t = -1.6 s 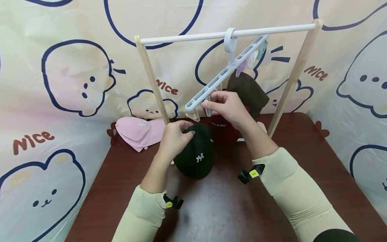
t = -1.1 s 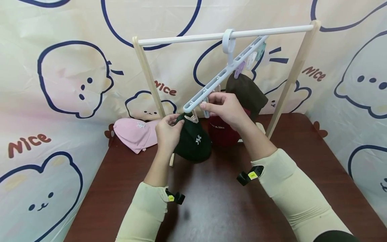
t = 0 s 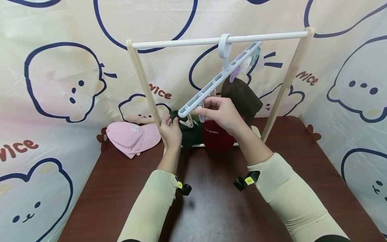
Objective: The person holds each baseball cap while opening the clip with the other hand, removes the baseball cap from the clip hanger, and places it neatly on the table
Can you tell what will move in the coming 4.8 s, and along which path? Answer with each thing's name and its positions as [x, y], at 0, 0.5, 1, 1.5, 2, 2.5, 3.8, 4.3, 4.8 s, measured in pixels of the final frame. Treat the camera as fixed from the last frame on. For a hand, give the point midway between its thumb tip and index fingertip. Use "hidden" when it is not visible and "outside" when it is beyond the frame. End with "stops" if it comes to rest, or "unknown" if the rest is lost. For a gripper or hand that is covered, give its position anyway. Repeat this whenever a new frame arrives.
dark green baseball cap: [190, 132] [188, 134] [172, 134] stops
left hand: [169, 115] [168, 124] [177, 111] [197, 116] [194, 107] unknown
right hand: [194, 108] [193, 107] [193, 107] [196, 106] [206, 94] [203, 93] [208, 89] stops

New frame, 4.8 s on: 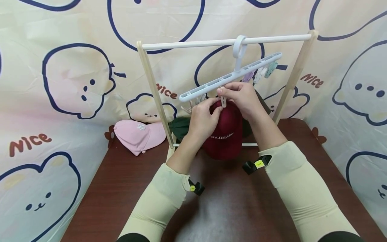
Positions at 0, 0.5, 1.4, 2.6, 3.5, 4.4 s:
maroon baseball cap: [224, 130] [223, 130] [222, 132] [213, 150] [163, 171] [128, 165]
left hand: [217, 102] [217, 102] [218, 108] [207, 126] [146, 145] [98, 155]

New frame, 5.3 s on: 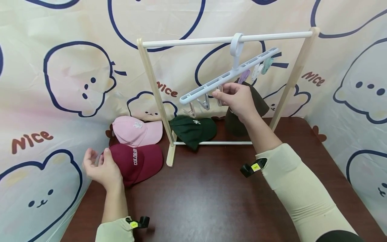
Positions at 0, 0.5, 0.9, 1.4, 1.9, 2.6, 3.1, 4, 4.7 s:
pale blue clip hanger: [233, 74] [230, 75] [228, 75] [227, 74] [221, 74] [222, 76] [227, 76] [230, 80] [234, 80]
left hand: [96, 146] [162, 112] [185, 101] [172, 97] [166, 94] [165, 89] [174, 91] [246, 105] [236, 104]
right hand: [211, 91] [209, 92] [207, 92] [241, 81] [269, 75] [275, 85] [284, 95] [264, 116] [228, 124]

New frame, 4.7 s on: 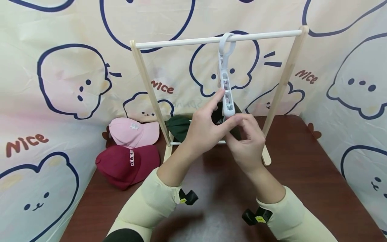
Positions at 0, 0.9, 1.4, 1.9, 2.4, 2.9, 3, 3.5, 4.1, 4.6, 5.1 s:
dark brown baseball cap: [229, 120] [229, 120] [229, 120] [229, 120] [229, 120] [229, 120] [229, 120] [218, 124] [218, 129] stops
left hand: [228, 102] [170, 87] [168, 88] [171, 91] [207, 110] [210, 103] [208, 102] [207, 100] [207, 103] stops
right hand: [220, 123] [242, 90] [207, 89] stops

